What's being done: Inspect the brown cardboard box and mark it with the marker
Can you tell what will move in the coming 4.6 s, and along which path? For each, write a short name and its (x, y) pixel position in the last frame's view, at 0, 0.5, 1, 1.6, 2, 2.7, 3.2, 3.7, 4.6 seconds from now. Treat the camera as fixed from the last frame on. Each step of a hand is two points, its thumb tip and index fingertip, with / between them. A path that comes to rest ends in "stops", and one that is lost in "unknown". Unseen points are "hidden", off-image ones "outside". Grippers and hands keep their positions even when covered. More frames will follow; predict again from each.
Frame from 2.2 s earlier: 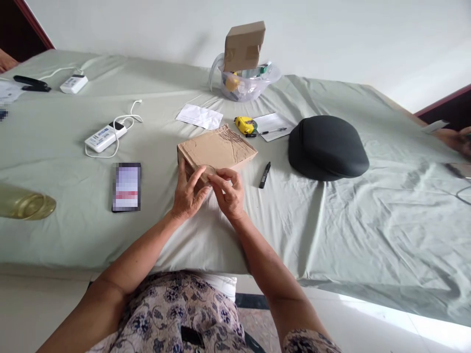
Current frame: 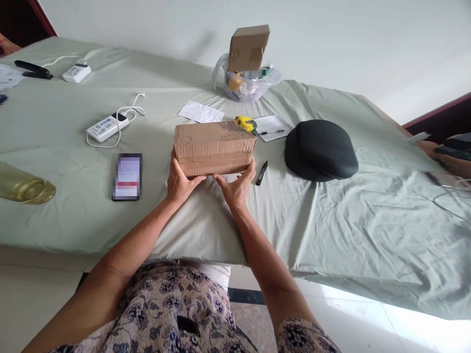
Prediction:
brown cardboard box: (215, 149) (212, 146) (210, 151) (209, 145) (214, 144) (212, 145) (211, 146) (204, 146) (209, 151)
left hand: (203, 177)/(172, 148) (194, 164)/(172, 145) (175, 154)/(173, 152) (178, 167)/(174, 167) (191, 164)/(175, 156) (197, 167)/(170, 151) (202, 170)/(168, 150) (195, 168)/(191, 150) (206, 180)/(200, 159)
right hand: (212, 174)/(251, 156) (239, 167)/(240, 159) (242, 167)/(240, 162) (228, 175)/(229, 171) (225, 170)/(239, 161) (215, 171)/(237, 162) (211, 173)/(235, 164) (211, 179)/(212, 174) (230, 169)/(233, 160)

